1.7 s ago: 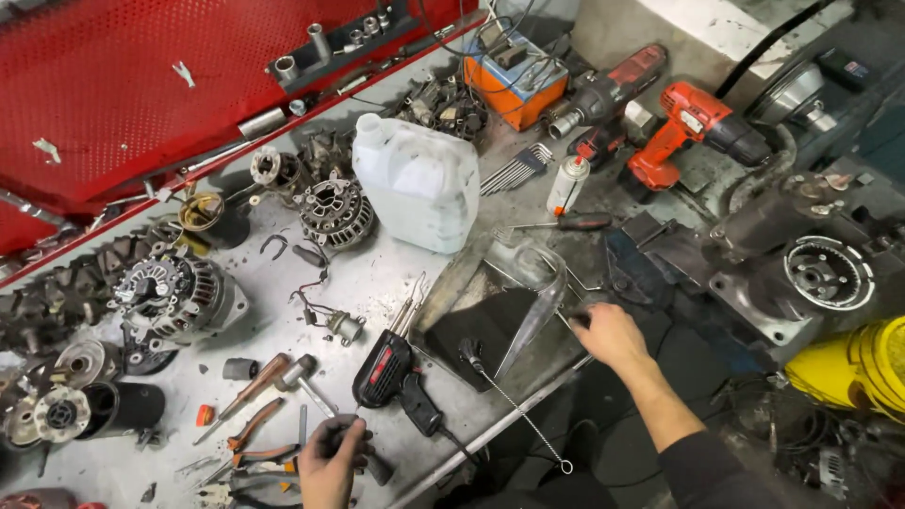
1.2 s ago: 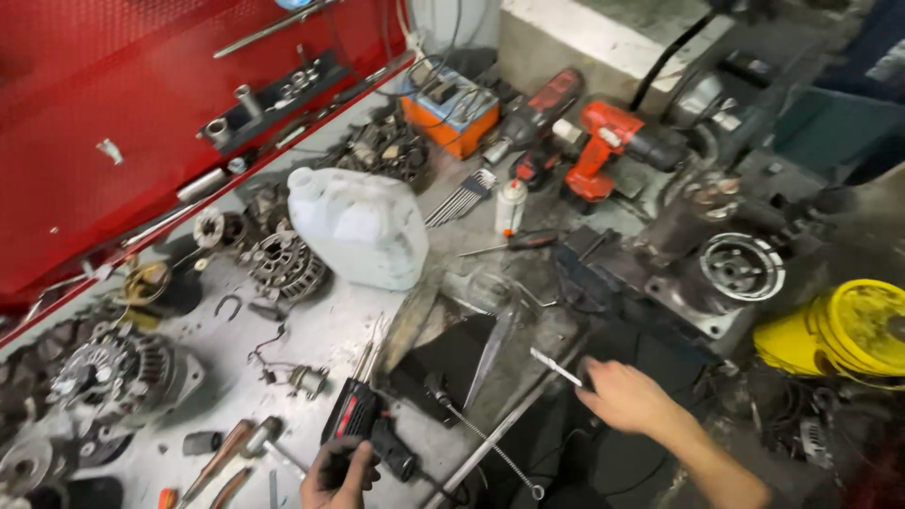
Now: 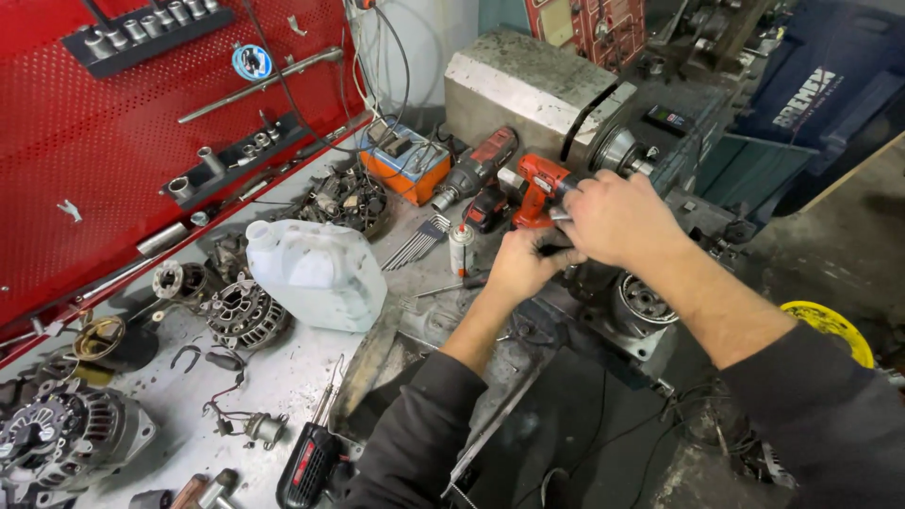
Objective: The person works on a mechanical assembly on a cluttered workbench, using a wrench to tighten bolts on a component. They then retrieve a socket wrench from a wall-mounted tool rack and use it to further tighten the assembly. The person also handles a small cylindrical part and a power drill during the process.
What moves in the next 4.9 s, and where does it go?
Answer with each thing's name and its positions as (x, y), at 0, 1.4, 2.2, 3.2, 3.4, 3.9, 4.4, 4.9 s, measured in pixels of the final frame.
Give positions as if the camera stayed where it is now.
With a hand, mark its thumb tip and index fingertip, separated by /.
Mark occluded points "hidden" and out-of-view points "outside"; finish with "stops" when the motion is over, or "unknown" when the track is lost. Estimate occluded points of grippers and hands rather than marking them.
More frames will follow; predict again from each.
metal T-handle socket wrench: (563, 218) (578, 205) (586, 218) (595, 238) (572, 225) (583, 236) (581, 233) (592, 229)
small black cylindrical cap: (549, 247) hidden (566, 250) (566, 250) (568, 249) (568, 254) stops
left hand: (575, 257)/(566, 242) (589, 219)/(590, 201) (595, 249)/(590, 233) (605, 252)/(585, 233) (604, 251)/(584, 236) (606, 252)/(592, 241) (600, 258)/(595, 242) (603, 256)/(587, 239)
right hand: (571, 228)/(584, 215) (589, 277)/(587, 259) (610, 246)/(584, 204) (599, 224)/(598, 208) (605, 246)/(608, 227) (609, 244)/(610, 230) (609, 251)/(590, 235) (596, 234)/(602, 210)

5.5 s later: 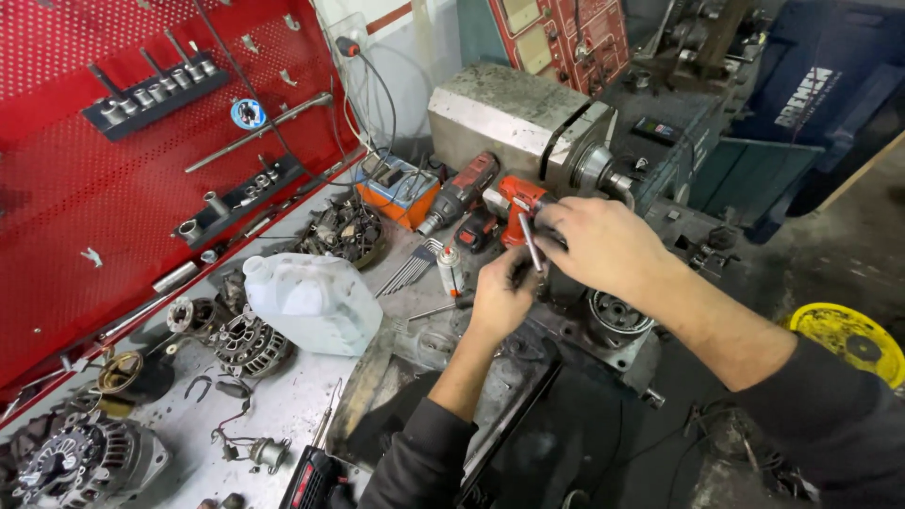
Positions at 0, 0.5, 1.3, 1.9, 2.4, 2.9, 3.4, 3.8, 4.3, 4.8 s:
metal T-handle socket wrench: (532, 242) (534, 234) (538, 236) (548, 240) (553, 243) (621, 213) (636, 217) (598, 220) (579, 228) (569, 225)
small black cylindrical cap: (522, 273) (518, 265) (517, 266) (520, 268) (521, 276) (521, 295) (513, 294) stops
left hand: (545, 269)/(536, 253) (546, 260)/(535, 247) (541, 267)/(536, 245) (543, 274)/(534, 258) (551, 290)/(530, 259) (538, 303)/(534, 282) (538, 299)/(528, 291) stops
right hand: (544, 241)/(548, 222) (561, 255)/(556, 226) (537, 264)/(550, 240) (539, 264)/(550, 252) (531, 266)/(539, 234) (587, 219)/(584, 204) (664, 197)/(610, 188) (616, 213)/(585, 198) (570, 220)/(595, 226) (560, 212)/(593, 233)

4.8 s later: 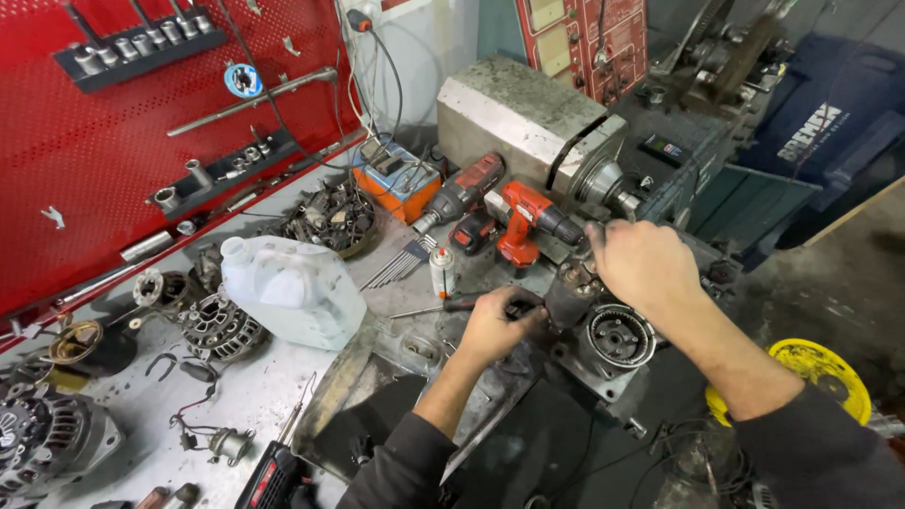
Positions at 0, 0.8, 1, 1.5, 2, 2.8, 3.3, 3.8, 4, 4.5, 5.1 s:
metal T-handle socket wrench: (593, 243) (594, 230) (576, 229) (580, 239) (588, 251) (612, 235) (621, 234) (616, 247) (614, 252) (627, 245) (628, 239)
small black cylindrical cap: (519, 308) (517, 304) (518, 305) (518, 308) (516, 304) (523, 303) (520, 299) (522, 294) (525, 297) (524, 300) (509, 286)
left hand: (542, 316)/(535, 304) (542, 311)/(535, 303) (543, 311)/(535, 302) (542, 310)/(533, 300) (543, 310)/(534, 299) (544, 313)/(537, 294) (543, 308)/(538, 293) (551, 315)/(531, 299) (553, 317)/(536, 297) (547, 313)/(538, 299) (537, 291)/(525, 280)
right hand: (586, 229)/(617, 255) (584, 210)/(603, 244) (567, 217)/(598, 245) (565, 226)/(603, 243) (578, 266)/(602, 256) (607, 263)/(599, 235) (626, 242)/(622, 222) (639, 262)/(629, 251) (639, 265)/(623, 250) (625, 247)/(611, 228) (604, 234)/(612, 227)

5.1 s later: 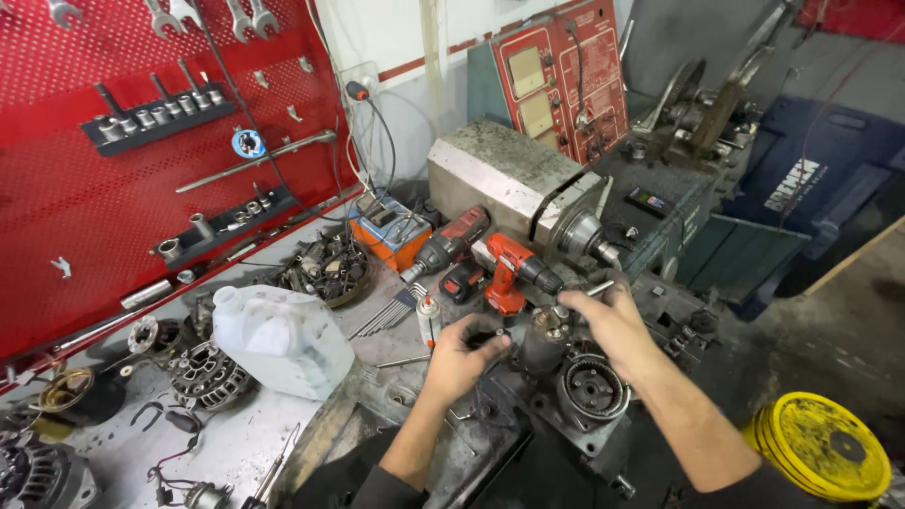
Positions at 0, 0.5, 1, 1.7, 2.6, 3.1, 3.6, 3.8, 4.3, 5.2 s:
metal T-handle socket wrench: (594, 293) (571, 284) (574, 301) (554, 291) (565, 284) (559, 287) (549, 280) (556, 294) (548, 281) (550, 281)
small black cylindrical cap: (482, 338) (460, 364) (534, 320) (536, 307) (531, 305) (530, 305) (523, 305) (523, 306) (518, 300) (518, 299)
left hand: (509, 343)/(498, 332) (463, 337)/(465, 343) (563, 326)/(540, 285) (569, 312)/(544, 293) (567, 313)/(552, 300) (564, 317)/(557, 299) (557, 316)/(550, 300) (555, 317)/(551, 298) (540, 313)/(526, 278) (553, 303)/(539, 288)
right hand: (569, 288)/(580, 281) (583, 303)/(565, 253) (590, 323)/(569, 305) (576, 265)/(557, 261) (560, 283)/(559, 262) (562, 292)/(547, 272) (561, 296)/(545, 268) (572, 298)/(549, 286) (554, 319)/(551, 294) (551, 312)/(549, 294)

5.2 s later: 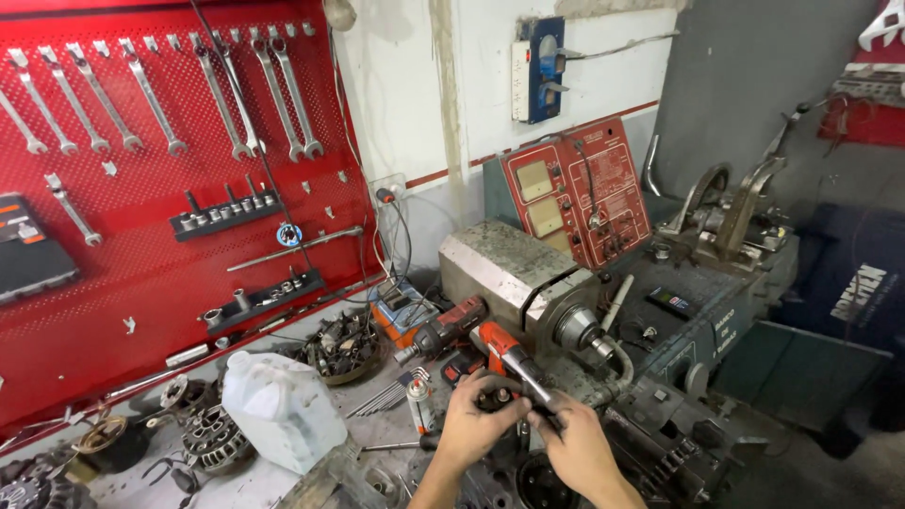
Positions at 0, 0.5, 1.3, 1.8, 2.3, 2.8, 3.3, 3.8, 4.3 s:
small black cylindrical cap: (493, 399) (491, 399) (494, 402) (490, 401) (484, 398) (459, 435) (456, 480) (454, 480) outside
left hand: (526, 406)/(516, 390) (527, 406)/(516, 390) (523, 414)/(511, 392) (525, 410)/(514, 391) (519, 401)/(507, 382) (459, 410)/(474, 405) (444, 449)/(458, 460) (455, 457)/(458, 467) (432, 499)/(435, 508)
right hand: (531, 417)/(533, 398) (529, 415)/(530, 395) (530, 418)/(535, 398) (527, 420)/(531, 403) (532, 424)/(529, 405) (544, 436)/(552, 410) (539, 450)/(537, 413) (537, 452)/(541, 420) (531, 450)/(534, 418)

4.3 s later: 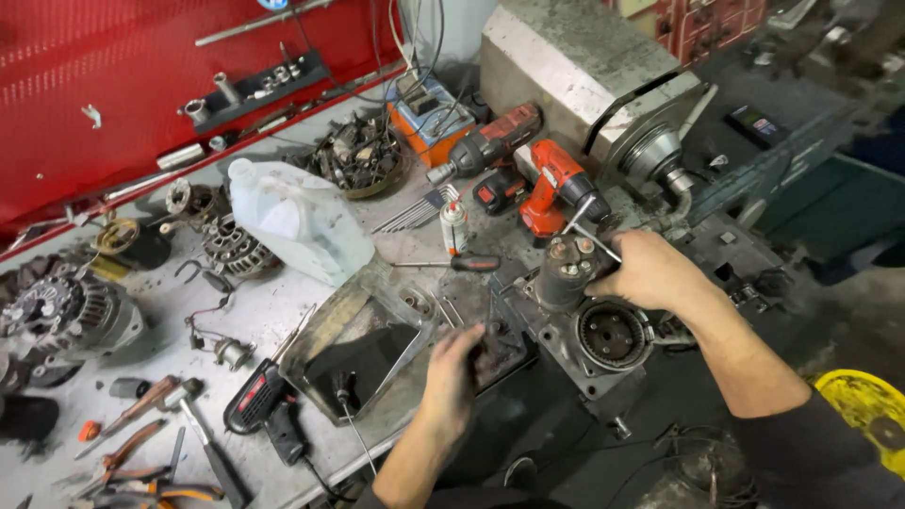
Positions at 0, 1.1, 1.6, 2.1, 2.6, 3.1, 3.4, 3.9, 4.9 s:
metal T-handle socket wrench: (585, 230) (586, 218) (583, 222) (584, 218) (574, 212) (579, 216) (575, 223) (564, 234) (564, 223)
small black cylindrical cap: (478, 355) (420, 446) (407, 455) (419, 461) (420, 456) (433, 450) (445, 442) (465, 437) (454, 436)
left hand: (480, 332)/(482, 340) (427, 414)/(433, 419) (412, 423)/(417, 427) (425, 433)/(427, 441) (426, 428)/(428, 435) (438, 421)/(439, 428) (449, 413)/(452, 420) (466, 410)/(469, 421) (456, 408)/(458, 419)
right hand: (593, 294)/(597, 260) (585, 284)/(591, 255) (580, 280)/(598, 257) (585, 279)/(593, 250) (585, 284)/(598, 243) (591, 287)/(599, 244) (580, 287)/(583, 253) (576, 294)/(575, 252) (582, 292)/(585, 246)

